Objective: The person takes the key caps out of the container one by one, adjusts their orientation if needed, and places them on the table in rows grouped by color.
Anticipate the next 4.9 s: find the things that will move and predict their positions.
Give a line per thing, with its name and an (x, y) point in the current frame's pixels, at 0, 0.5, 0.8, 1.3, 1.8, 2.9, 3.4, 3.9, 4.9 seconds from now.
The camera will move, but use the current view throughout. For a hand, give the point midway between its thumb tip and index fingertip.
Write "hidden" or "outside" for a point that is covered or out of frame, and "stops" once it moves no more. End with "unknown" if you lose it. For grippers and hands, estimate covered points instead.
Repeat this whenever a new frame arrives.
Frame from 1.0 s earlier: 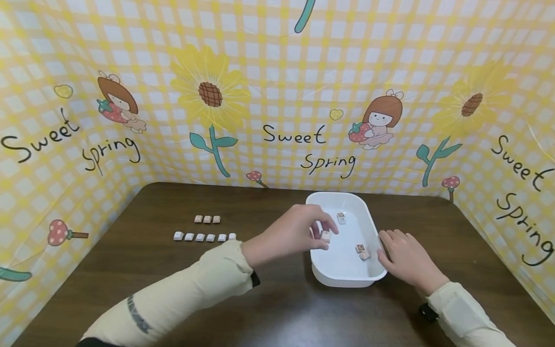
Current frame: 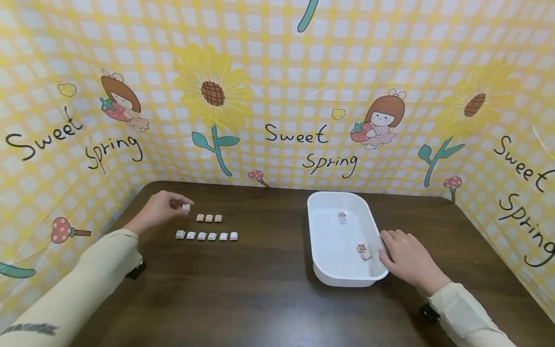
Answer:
beige key cap: (186, 207) (191, 217) stops
beige key cap: (342, 214) (342, 214) (342, 214) (342, 214) (342, 214) (342, 214) (342, 214) (342, 217) (343, 225)
left hand: (184, 208) (186, 216) (187, 216) (187, 217) (187, 216) (220, 174) (337, 207) (342, 211) (337, 227)

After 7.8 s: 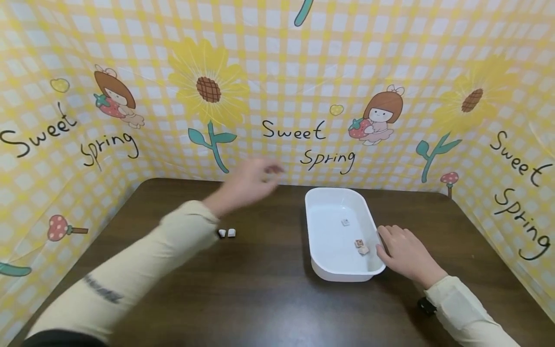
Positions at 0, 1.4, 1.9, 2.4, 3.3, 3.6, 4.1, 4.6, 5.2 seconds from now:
white key cap: (345, 222) hidden (372, 203) (303, 246) (241, 230) stops
left hand: (272, 178) (351, 214) (365, 204) (298, 246) (234, 231) (236, 231) (236, 232) (279, 208) (356, 228)

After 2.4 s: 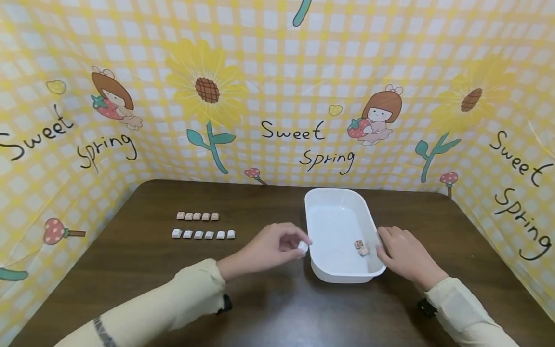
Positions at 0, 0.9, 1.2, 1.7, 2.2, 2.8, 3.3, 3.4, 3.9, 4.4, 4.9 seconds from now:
white key cap: (303, 247) (240, 232) stops
left hand: (298, 247) (234, 232) (235, 232) (235, 233) (278, 208) (357, 228) (354, 232) (352, 229) (340, 220) unknown

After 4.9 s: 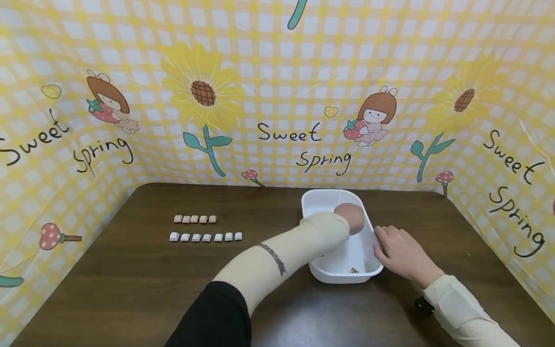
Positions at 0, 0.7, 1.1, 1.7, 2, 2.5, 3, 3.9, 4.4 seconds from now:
beige key cap: hidden (318, 222) (278, 220) (249, 222) (225, 209) (194, 204) (223, 209) (222, 217) (222, 217)
left hand: (345, 222) (315, 226) (274, 219) (244, 221) (218, 209) (192, 203) (217, 210) (218, 213) (315, 216)

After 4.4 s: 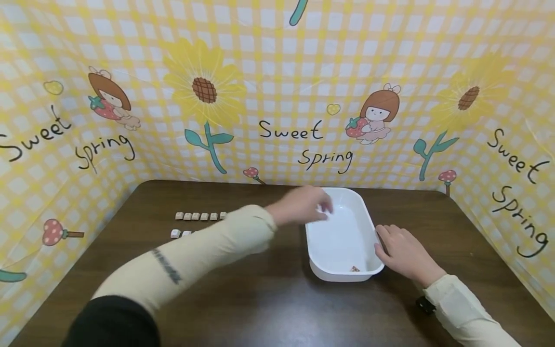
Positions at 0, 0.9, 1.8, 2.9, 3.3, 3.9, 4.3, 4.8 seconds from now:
beige key cap: (355, 269) hidden (343, 247) (296, 229) (272, 221) (257, 200) (253, 198) (250, 193)
left hand: (316, 215) (347, 266) (334, 246) (290, 230) (267, 221) (252, 202) (248, 201) (245, 195)

